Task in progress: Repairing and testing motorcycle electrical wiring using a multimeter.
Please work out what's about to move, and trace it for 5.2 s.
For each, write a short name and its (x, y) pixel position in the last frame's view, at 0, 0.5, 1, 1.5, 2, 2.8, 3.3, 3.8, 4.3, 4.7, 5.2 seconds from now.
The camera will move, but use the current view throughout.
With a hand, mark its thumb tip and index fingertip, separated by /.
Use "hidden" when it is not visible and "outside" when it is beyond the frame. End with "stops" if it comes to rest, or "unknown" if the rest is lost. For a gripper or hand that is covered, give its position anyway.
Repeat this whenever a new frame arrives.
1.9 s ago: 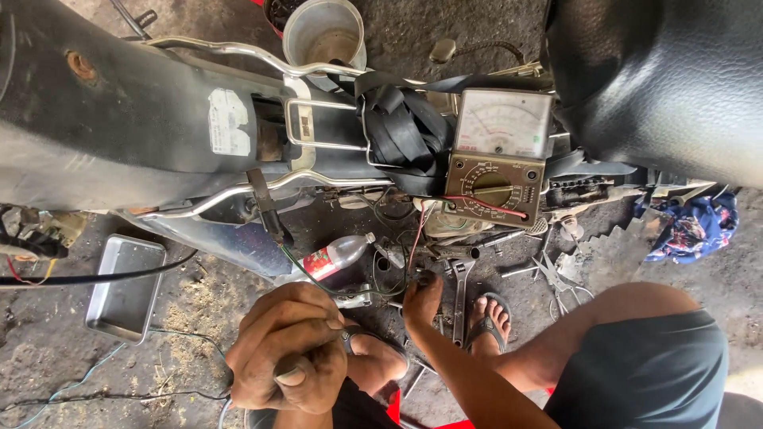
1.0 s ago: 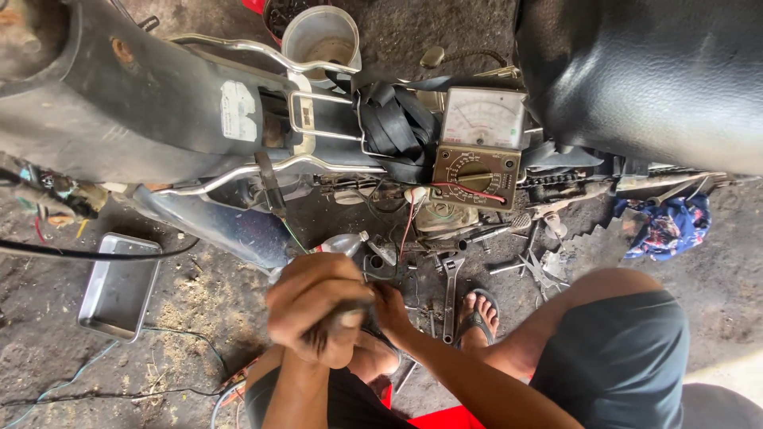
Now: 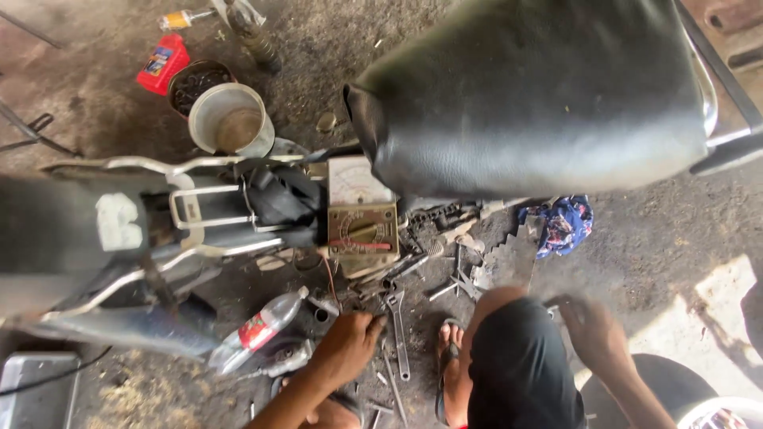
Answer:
multimeter test probe with black lead: (377, 322) (400, 305) (411, 285) (460, 335) (544, 248) (503, 265) (482, 283) (489, 281) (484, 278) stops
white plug connector with colored wires: hidden hidden hidden hidden hidden (469, 242) (452, 256) stops
left hand: (384, 321)/(367, 346) (398, 298)/(406, 317) (393, 257)/(418, 269) (428, 318)/(446, 332) (466, 287)/(432, 323) (468, 241)/(469, 240) (446, 263)/(447, 251) (447, 262)/(447, 250) (444, 259)/(441, 251) (448, 262)/(446, 253) (449, 262)/(447, 253)
right hand: (542, 294)/(542, 270) (549, 273)/(539, 264) (626, 368)/(588, 357) (482, 289)/(461, 287) (542, 252)/(537, 251) (511, 277)/(499, 244) (487, 297)/(469, 274) (487, 294)/(469, 266) (487, 282)/(477, 273) (480, 282)/(484, 280) (481, 277)/(484, 278)

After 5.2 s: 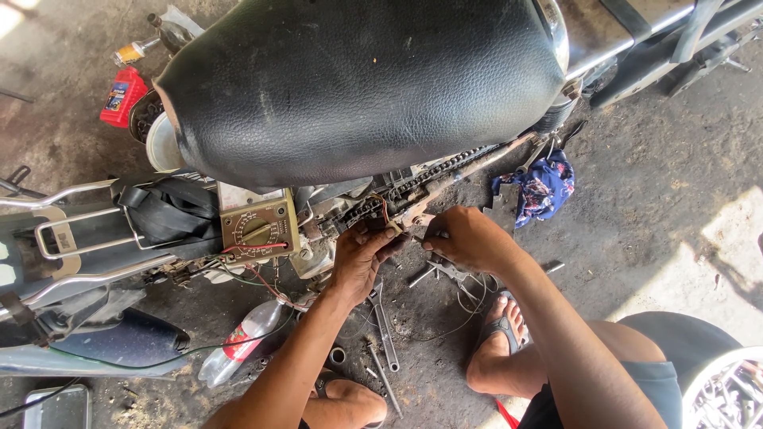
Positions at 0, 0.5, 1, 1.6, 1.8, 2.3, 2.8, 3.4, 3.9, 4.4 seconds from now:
left hand: (389, 233)/(388, 225) (385, 233)/(386, 228) (379, 227)/(385, 226) (374, 224)/(380, 216) (374, 225)/(379, 218) (380, 225)/(384, 217) (390, 236)/(388, 220) (395, 239)/(389, 228) (401, 240)/(393, 232) (392, 231)/(388, 221)
right hand: (423, 244)/(431, 245) (419, 246)/(426, 243) (410, 249)/(423, 243) (414, 259)/(431, 255) (412, 255)/(429, 246) (411, 248)/(429, 238) (414, 256)/(426, 244) (419, 259)/(431, 245) (423, 256)/(433, 247) (420, 270)/(422, 252)

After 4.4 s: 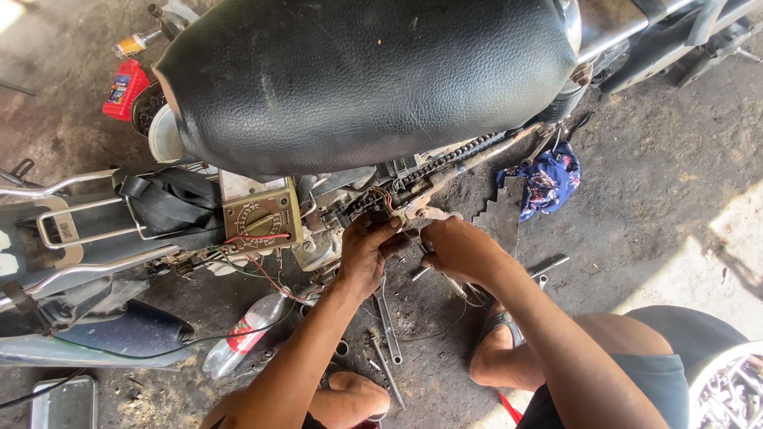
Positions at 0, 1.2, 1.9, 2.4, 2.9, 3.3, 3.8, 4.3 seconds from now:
white plug connector with colored wires: (398, 217) (399, 219) (400, 218) (393, 221) (393, 219) (390, 218) (393, 219) (378, 210)
left hand: (395, 225)/(391, 215) (392, 225)/(390, 221) (394, 226)/(394, 223) (383, 219)/(388, 219) (381, 216)/(390, 205) (378, 215)/(387, 211) (381, 216)/(389, 211) (370, 204)/(372, 204)
right hand: (424, 264)/(426, 247) (417, 257)/(426, 249) (418, 253)/(417, 243) (414, 264)/(411, 245) (401, 269)/(401, 244) (405, 268)/(401, 244) (407, 265)/(407, 250) (404, 257)/(403, 236)

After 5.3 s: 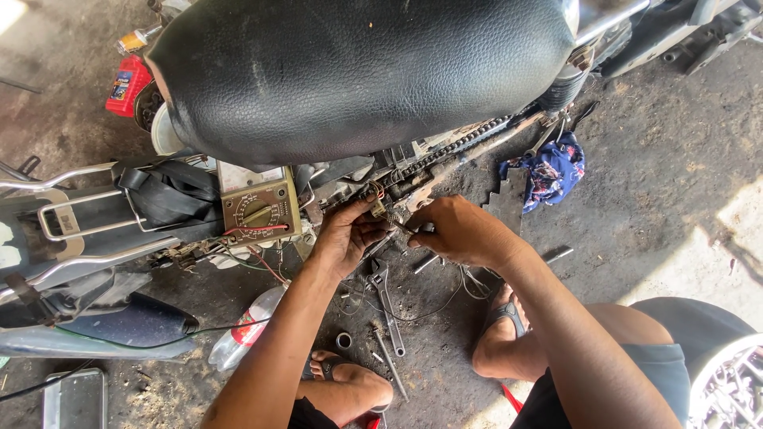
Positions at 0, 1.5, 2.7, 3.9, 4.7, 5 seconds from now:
multimeter test probe with black lead: (415, 236) (415, 239) (415, 237) (401, 225) stops
right hand: (407, 243)/(406, 232) (406, 241)/(411, 240) (406, 244)/(403, 232) (398, 237)/(382, 200) (400, 235)/(389, 201) (400, 233)/(391, 203)

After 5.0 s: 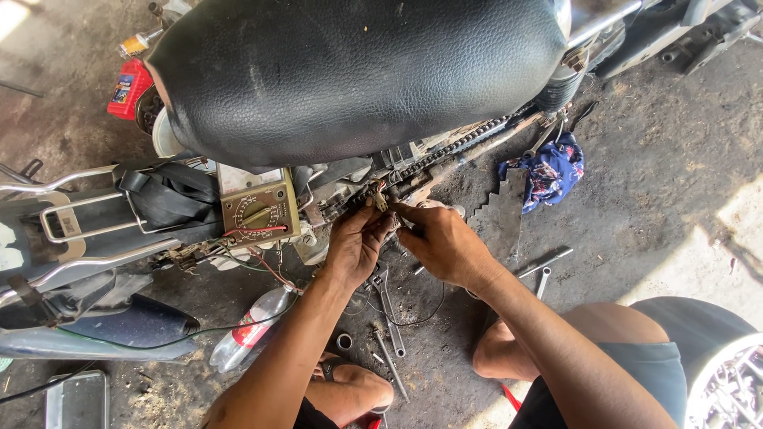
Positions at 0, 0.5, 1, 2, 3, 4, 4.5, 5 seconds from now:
left hand: (368, 203)/(378, 194) (368, 201)/(375, 197) (369, 201)/(378, 197) (364, 201)/(373, 199) (369, 201)/(377, 202) (367, 201)/(376, 202) (362, 200)/(371, 200) (394, 220)/(390, 215)
right hand: (401, 234)/(392, 204) (393, 226)/(388, 215) (400, 221)/(393, 230) (403, 220)/(393, 215) (398, 221)/(388, 222) (399, 220)/(390, 225) (399, 227)/(392, 221) (404, 237)/(401, 239)

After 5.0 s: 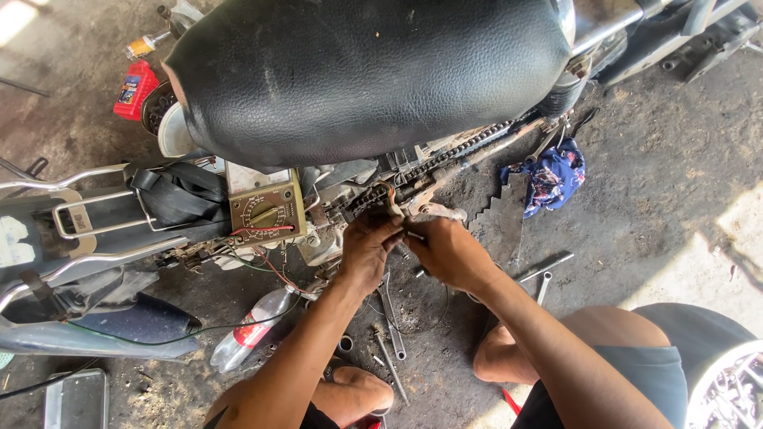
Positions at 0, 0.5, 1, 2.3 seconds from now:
multimeter test probe with black lead: (411, 235) (404, 258) (411, 253) (372, 243)
white plug connector with colored wires: (395, 211) (400, 238) (389, 243) (416, 224)
left hand: (396, 221)/(392, 216) (403, 240)/(403, 246) (392, 247)/(391, 247) (306, 218)/(312, 224)
right hand: (405, 237)/(403, 240) (408, 274)/(422, 271) (414, 271)/(425, 273) (366, 253)/(373, 230)

